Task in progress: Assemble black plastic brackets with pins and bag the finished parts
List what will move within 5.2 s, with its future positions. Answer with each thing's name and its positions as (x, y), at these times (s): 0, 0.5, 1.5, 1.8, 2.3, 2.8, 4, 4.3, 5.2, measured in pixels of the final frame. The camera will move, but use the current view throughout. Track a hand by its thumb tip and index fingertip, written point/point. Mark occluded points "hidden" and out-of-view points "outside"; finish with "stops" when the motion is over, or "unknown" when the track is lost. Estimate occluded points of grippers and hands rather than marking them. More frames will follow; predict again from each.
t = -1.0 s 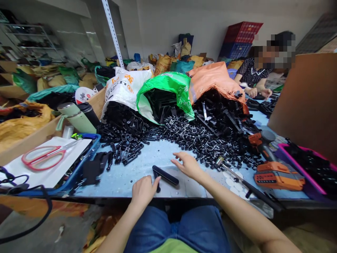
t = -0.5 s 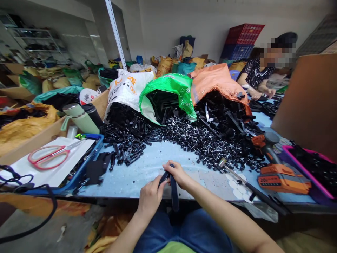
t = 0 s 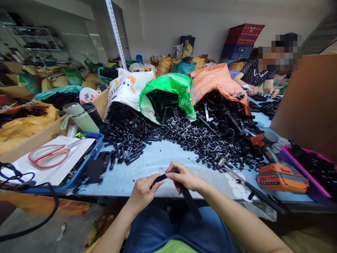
black hinged plastic bracket: (180, 188) (171, 191) (169, 192) (176, 204) (176, 196) outside hidden hidden hidden
black plastic channel frame: hidden hidden (186, 176) (186, 176) (186, 176) (186, 176) (186, 176) (181, 172) (175, 169)
small black plastic piece: hidden hidden hidden hidden hidden hidden (173, 183) (164, 174) (170, 167)
left hand: (156, 183)/(156, 177) (159, 195)/(162, 188) (157, 195)/(160, 196) (166, 209)/(162, 214) (166, 198)/(165, 205) (164, 189)/(164, 184) (159, 184)/(163, 177) (156, 178)/(158, 170) (163, 173)/(165, 165)
right hand: (160, 174)/(162, 173) (168, 203)/(168, 196) (162, 194)/(165, 198) (173, 204)/(172, 208) (170, 196)/(171, 201) outside (166, 187)/(165, 177) (172, 173)/(174, 165) (171, 175)/(165, 163)

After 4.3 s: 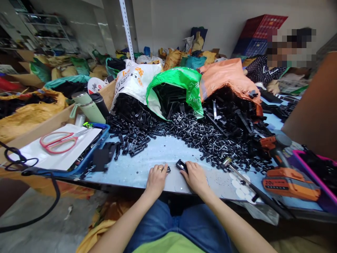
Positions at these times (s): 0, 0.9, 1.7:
small black plastic piece: (168, 169) (176, 163) hidden
left hand: (160, 173)/(162, 164) (168, 168)/(171, 160) (171, 170)/(177, 167)
right hand: (176, 169)/(178, 161) (176, 170)/(170, 158) (210, 121)/(211, 117)

